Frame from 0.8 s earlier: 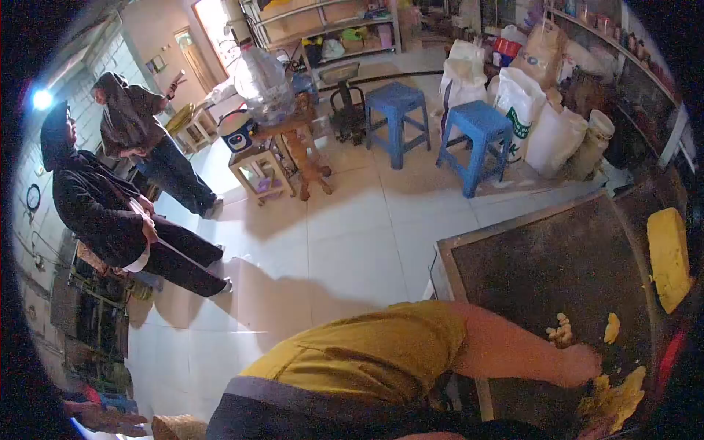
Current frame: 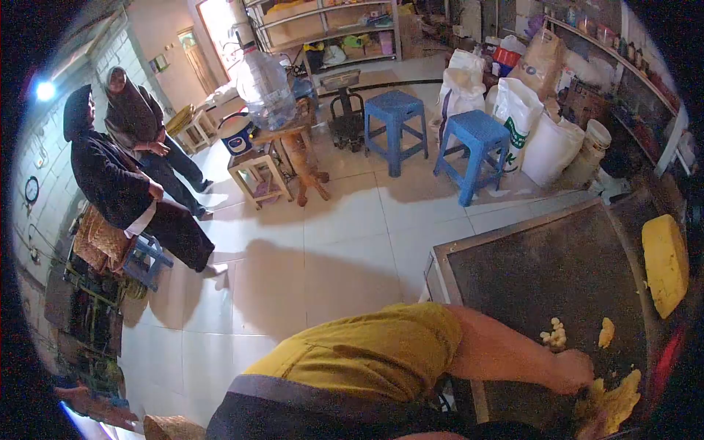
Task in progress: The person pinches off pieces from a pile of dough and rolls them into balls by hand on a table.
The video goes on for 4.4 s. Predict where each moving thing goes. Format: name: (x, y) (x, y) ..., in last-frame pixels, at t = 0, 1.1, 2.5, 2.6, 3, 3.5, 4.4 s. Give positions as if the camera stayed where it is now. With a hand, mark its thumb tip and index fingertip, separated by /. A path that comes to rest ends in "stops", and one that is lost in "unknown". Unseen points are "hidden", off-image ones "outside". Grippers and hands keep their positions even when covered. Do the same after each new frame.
small flat pale dough piece: hidden hidden (530, 409) (530, 409) (533, 399) (571, 397) hidden
left hand: (570, 388)/(573, 382) (558, 398)/(564, 389) (562, 416)/(584, 407) (573, 402)/(591, 391) (593, 374)/(600, 365) (568, 408)/(570, 399) (558, 399)/(563, 396)
right hand: (619, 385)/(618, 380) (619, 397)/(615, 388) (611, 411)/(586, 421) (601, 408)/(581, 418) (534, 414)/(540, 406) (578, 402)/(581, 399) (562, 408)/(568, 400)

